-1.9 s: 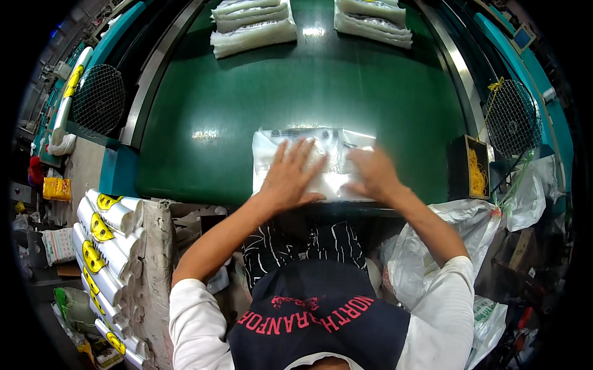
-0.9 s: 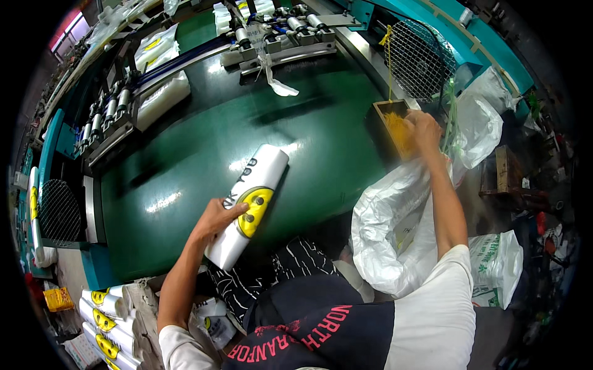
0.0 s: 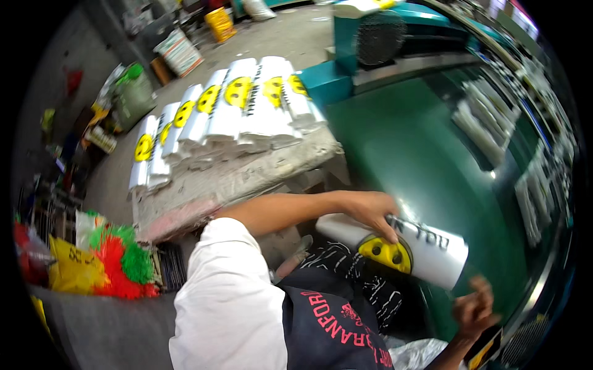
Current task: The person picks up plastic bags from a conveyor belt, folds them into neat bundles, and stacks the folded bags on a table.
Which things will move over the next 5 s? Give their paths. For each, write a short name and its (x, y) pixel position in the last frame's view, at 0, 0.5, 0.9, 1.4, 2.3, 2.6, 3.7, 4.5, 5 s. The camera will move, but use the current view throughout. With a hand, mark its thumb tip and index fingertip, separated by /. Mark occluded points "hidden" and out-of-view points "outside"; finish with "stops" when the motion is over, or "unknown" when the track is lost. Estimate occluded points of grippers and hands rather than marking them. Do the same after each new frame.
white smiley-face plastic bag bundle: (394, 250) (180, 119) (189, 112) (189, 112) hidden hidden hidden hidden hidden
white smiley-face plastic bag bundle: hidden (485, 134) (483, 148) (483, 192) (497, 205) (455, 194) (465, 197) stops
left hand: (393, 244)/(387, 233) (180, 101)/(173, 98) (392, 155)/(393, 135) (423, 201)/(438, 172) (470, 168)/(464, 173) (416, 183)/(413, 173) (404, 172)/(411, 152) (407, 182)/(425, 158) (399, 183)/(415, 163)
right hand: (465, 299)/(462, 270) (452, 200)/(464, 177) (486, 165)/(487, 157) (468, 238)/(469, 232) (545, 166)/(549, 161) (478, 222)/(487, 217) unknown

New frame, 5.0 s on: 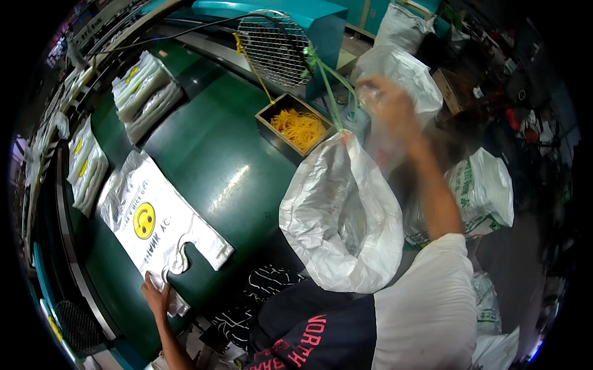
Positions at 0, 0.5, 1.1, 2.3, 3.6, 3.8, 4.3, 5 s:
white smiley-face plastic bag bundle: (148, 224) (156, 225) (152, 236) (178, 239) (180, 241) (189, 251) (185, 256) (166, 314)
left hand: (167, 285)/(146, 272) (152, 272)/(145, 263) (168, 277)/(169, 268) (218, 253)/(200, 225) (182, 244)/(172, 244) (193, 250)/(193, 252) (203, 265)/(209, 257) (181, 327)/(170, 306)
right hand: (364, 99)/(362, 88) (206, 233)/(193, 205) (209, 220)/(216, 213) (179, 182)/(183, 180) (286, 111)/(291, 109) (315, 117)/(321, 114) (255, 182)/(245, 173) (191, 272)/(188, 251)

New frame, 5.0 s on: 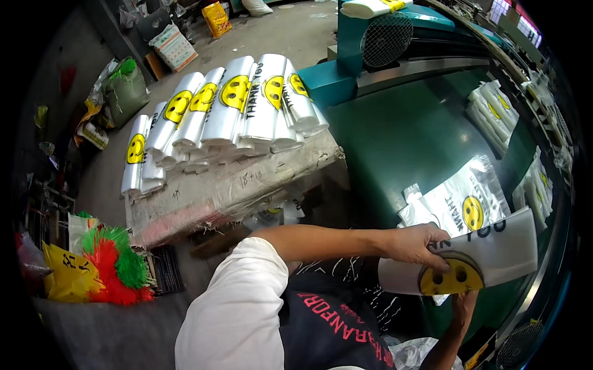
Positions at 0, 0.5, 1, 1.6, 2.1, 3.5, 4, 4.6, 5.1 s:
white smiley-face plastic bag bundle: (456, 262) (362, 227) (208, 92) (202, 96) stops
white smiley-face plastic bag bundle: (468, 211) (468, 211) (463, 213) (463, 221) (464, 225) (439, 251) (442, 249) (447, 263) (474, 285)
left hand: (443, 276)/(454, 261) (366, 218)/(352, 204) (205, 83)/(203, 71) (441, 219)/(456, 198) (447, 237)/(440, 230) (420, 267)/(441, 269) (435, 229)/(441, 220) (450, 260)/(437, 247) (469, 286)/(462, 276)
right hand: (455, 278)/(459, 266) (462, 282)/(447, 248) (437, 243)/(447, 236) (437, 259)/(459, 245) (454, 286)/(455, 286) (458, 283)/(467, 272) (457, 260)/(461, 266) (478, 354)/(479, 355) (485, 350)/(485, 354)

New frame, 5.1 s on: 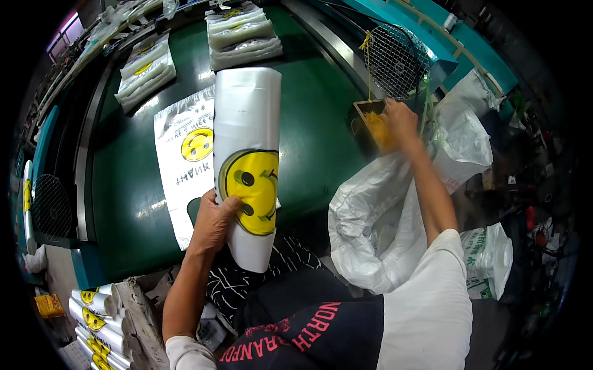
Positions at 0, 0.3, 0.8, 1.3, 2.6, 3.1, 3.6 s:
white smiley-face plastic bag bundle: (248, 176) (271, 162) (167, 273) (93, 358) stops
white smiley-face plastic bag bundle: (195, 148) (195, 148) (195, 148) (204, 151) (214, 154) (232, 172) (233, 193)
left hand: (237, 195)/(240, 186) (262, 190)/(262, 183) (162, 276)/(165, 274) (87, 348)/(75, 346) (237, 205)/(232, 193) (260, 219)/(260, 185) (247, 230)/(243, 203)
right hand: (383, 116)/(388, 115) (293, 167)/(291, 157) (247, 226)/(227, 222) (255, 169)/(244, 141) (263, 193)/(258, 180) (264, 138)/(271, 143) (274, 187)/(265, 168)

